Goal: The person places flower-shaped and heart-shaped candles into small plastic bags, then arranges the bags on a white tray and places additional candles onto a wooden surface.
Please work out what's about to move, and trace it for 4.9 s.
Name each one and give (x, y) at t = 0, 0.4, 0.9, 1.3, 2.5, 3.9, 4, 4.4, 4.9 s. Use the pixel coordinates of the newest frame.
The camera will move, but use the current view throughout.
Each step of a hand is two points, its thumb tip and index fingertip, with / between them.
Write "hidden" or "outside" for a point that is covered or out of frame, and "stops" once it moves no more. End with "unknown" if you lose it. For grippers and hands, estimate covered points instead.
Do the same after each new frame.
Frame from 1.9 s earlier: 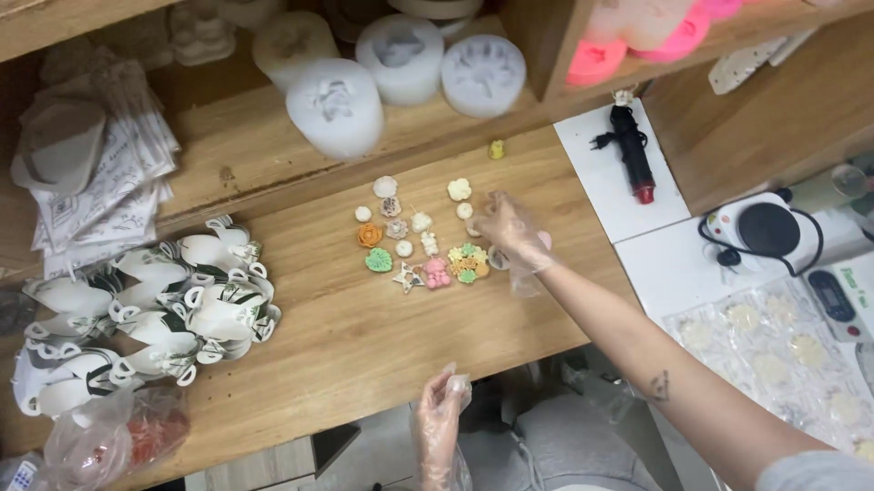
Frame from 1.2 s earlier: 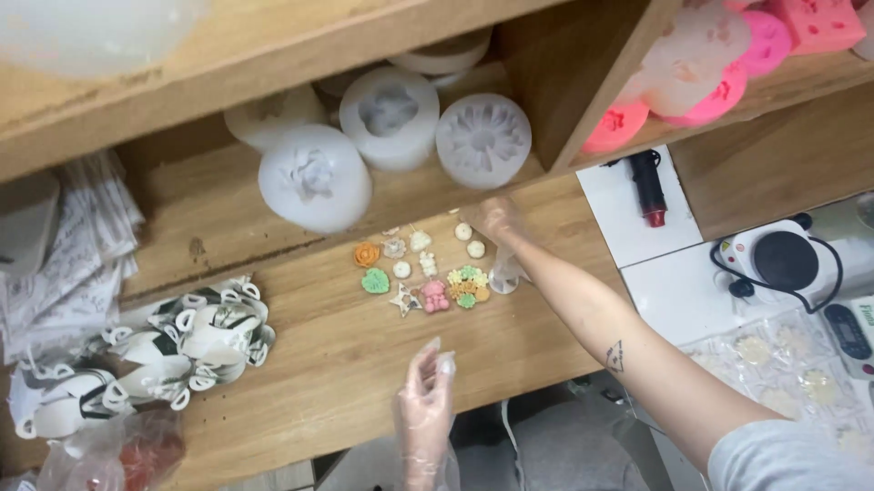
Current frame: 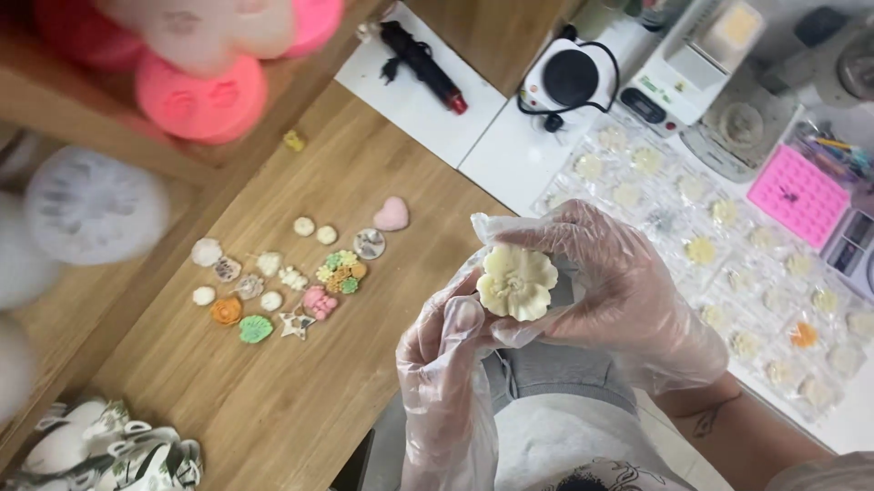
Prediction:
cream flower-shaped candle: (516, 282) outside outside outside outside hidden hidden hidden hidden
left hand: (464, 309)/(474, 276) (648, 320)/(646, 295) (827, 346)/(805, 320) (800, 363)/(774, 339) outside/(684, 455) outside outside outside outside
right hand: (503, 336)/(497, 228) (682, 349)/(674, 270) (855, 368)/outside outside (641, 316)/(640, 291) (341, 332)/(335, 315) (339, 320)/(333, 303) outside/(270, 485) outside

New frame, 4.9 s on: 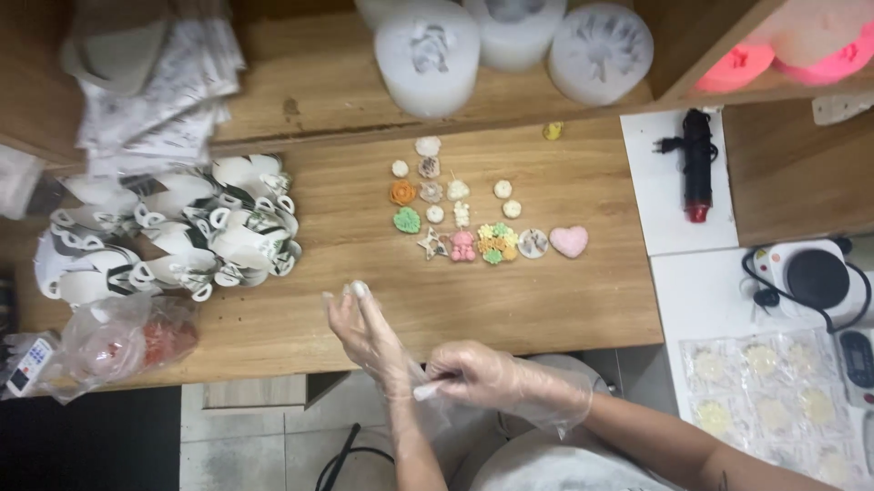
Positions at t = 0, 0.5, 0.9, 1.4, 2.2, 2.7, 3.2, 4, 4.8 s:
small printed plastic bag: hidden hidden hidden hidden (155, 212) (364, 308) (425, 330) (464, 356) (478, 369)
left hand: (363, 292)/(322, 298) (292, 324)/(281, 307) (201, 162)/(169, 124) (220, 137)/(212, 120) (191, 303)/(169, 298) (304, 352)/(255, 301) (417, 334)/(412, 318) (444, 358)/(445, 342) (463, 348)/(455, 331)
right hand: (434, 396)/(433, 386) (401, 307)/(381, 289) (260, 46)/(204, 32) (278, 60)/(237, 25) (234, 179)/(191, 93) (414, 297)/(390, 242) (443, 334)/(419, 301) (474, 335)/(469, 310) (474, 347)/(472, 318)

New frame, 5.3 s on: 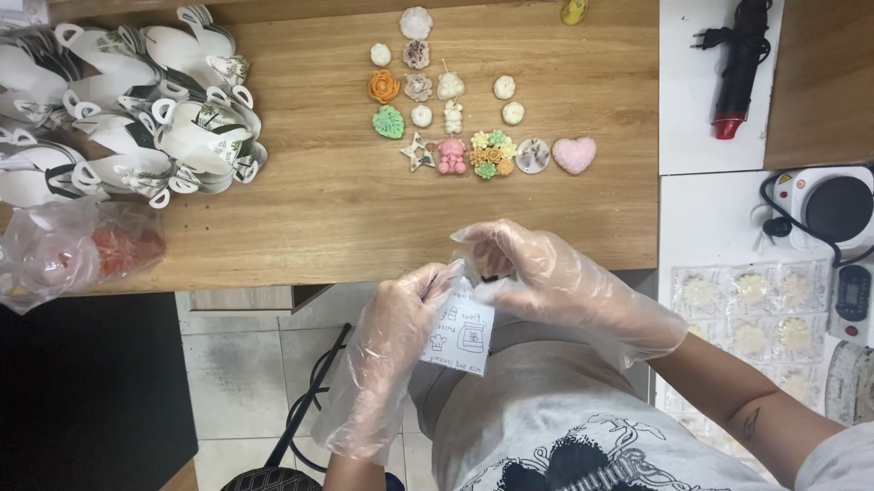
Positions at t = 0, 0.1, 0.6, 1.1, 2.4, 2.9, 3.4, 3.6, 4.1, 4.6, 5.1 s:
small printed plastic bag: (460, 327) (459, 323) (459, 329) (468, 324) (463, 339) (450, 260) (443, 279) (444, 282) (444, 276) (444, 271) (442, 255)
left hand: (458, 276)/(456, 285) (457, 274)/(454, 274) (460, 276)/(458, 287) (467, 276)/(471, 279) (469, 282)/(456, 295) (396, 240)/(357, 215) (402, 258)/(414, 241) (405, 257)/(415, 239) (413, 246)/(416, 228) (401, 249)/(403, 229) (417, 241)/(408, 236)
right hand: (479, 287)/(463, 238) (476, 297)/(461, 230) (484, 278)/(466, 251) (502, 277)/(485, 266) (477, 311)/(463, 285) (486, 253)/(483, 239) (457, 289)/(450, 265) (449, 293)/(449, 270) (446, 284)/(434, 257) (450, 285)/(442, 259) (458, 262)/(453, 240)

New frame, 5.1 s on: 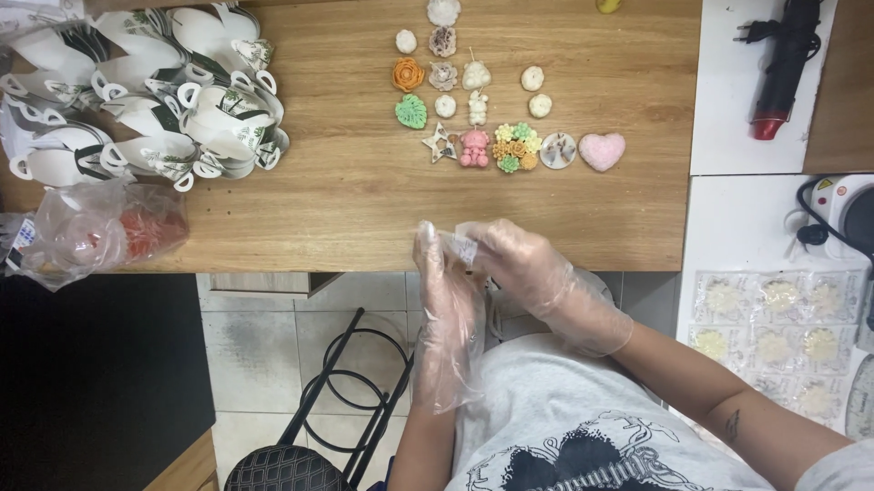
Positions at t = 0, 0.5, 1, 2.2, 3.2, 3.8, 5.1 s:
small round white candle: (539, 105) (539, 105) (539, 105) (539, 105) (547, 133) (440, 290) (385, 344)
small printed plastic bag: (459, 248) (459, 230) (455, 249) (461, 254) (433, 240) (410, 235) (400, 271)
left hand: (433, 233)/(426, 227) (491, 257)/(431, 209) (455, 235)/(406, 195) (437, 222)/(461, 213) (398, 225)/(426, 213) (364, 230)/(379, 198) (366, 275)/(374, 215)
right hand: (474, 257)/(469, 234) (484, 253)/(482, 237) (461, 249)/(461, 239) (477, 279)/(470, 236) (537, 148)/(552, 127) (460, 301)/(450, 274) (438, 320)/(432, 273)

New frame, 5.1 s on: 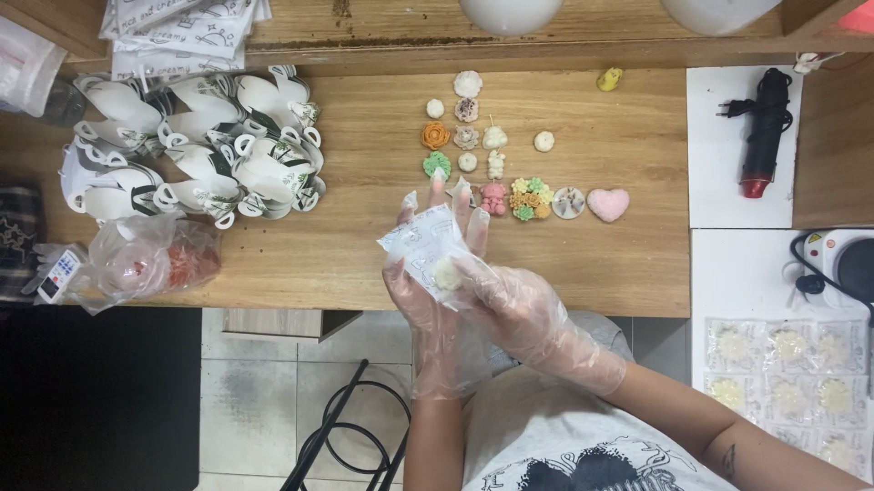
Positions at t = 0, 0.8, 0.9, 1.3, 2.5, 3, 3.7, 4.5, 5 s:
small round white candle: (448, 274) (461, 237) (463, 236) (453, 233) (432, 221) (448, 249) hidden hidden hidden
small printed plastic bag: (429, 251) (442, 229) (442, 226) (435, 219) (428, 211) (449, 247) (490, 252) (491, 270) (488, 275)
left hand: (397, 251)/(407, 198) (432, 240)/(441, 187) (434, 239)/(451, 203) (409, 232)/(433, 210) (459, 233)/(451, 212) (431, 245)/(450, 238) (422, 284)/(448, 285) (462, 262)/(466, 238) (459, 260)/(466, 230)
right hand: (459, 302)/(460, 253) (474, 267)/(472, 227) (478, 265)/(480, 230) (471, 259)/(473, 237) (463, 249)/(469, 228) (523, 260)/(534, 205) (511, 274)/(491, 232) (502, 240)/(496, 211) (503, 242)/(492, 220)

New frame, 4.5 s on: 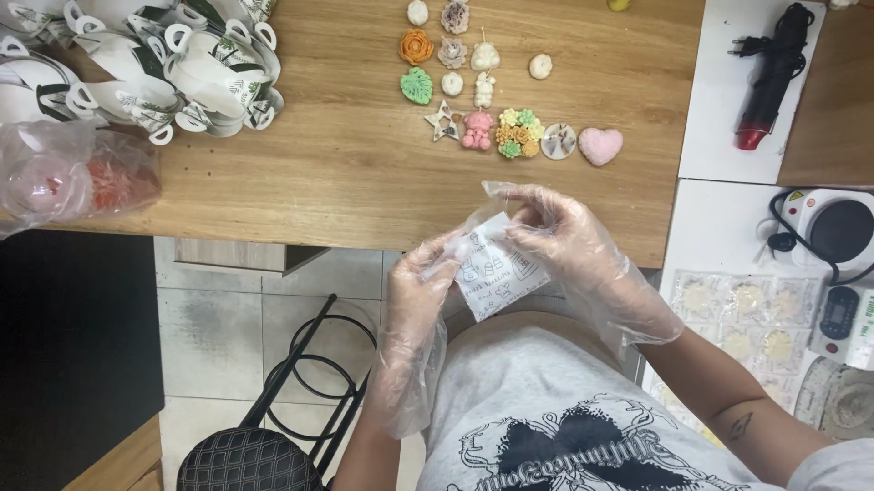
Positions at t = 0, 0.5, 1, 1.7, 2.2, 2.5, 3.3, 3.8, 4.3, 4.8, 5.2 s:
small round white candle: hidden hidden hidden hidden (607, 255) (690, 298) outside outside outside outside outside
small printed plastic bag: (494, 266) (493, 275) (496, 281) (490, 274) (612, 261) (695, 302) outside outside outside outside outside
left hand: (461, 258)/(464, 229) (459, 259)/(466, 225) (447, 252)/(453, 256) (471, 256)/(474, 241) (558, 244)/(588, 247) (688, 281)/(697, 294) outside outside outside outside outside
right hand: (508, 235)/(498, 201) (510, 239)/(494, 211) (549, 239)/(525, 244) (552, 254)/(532, 221) (669, 242)/(658, 239) (773, 313)/(748, 299) outside outside outside outside outside

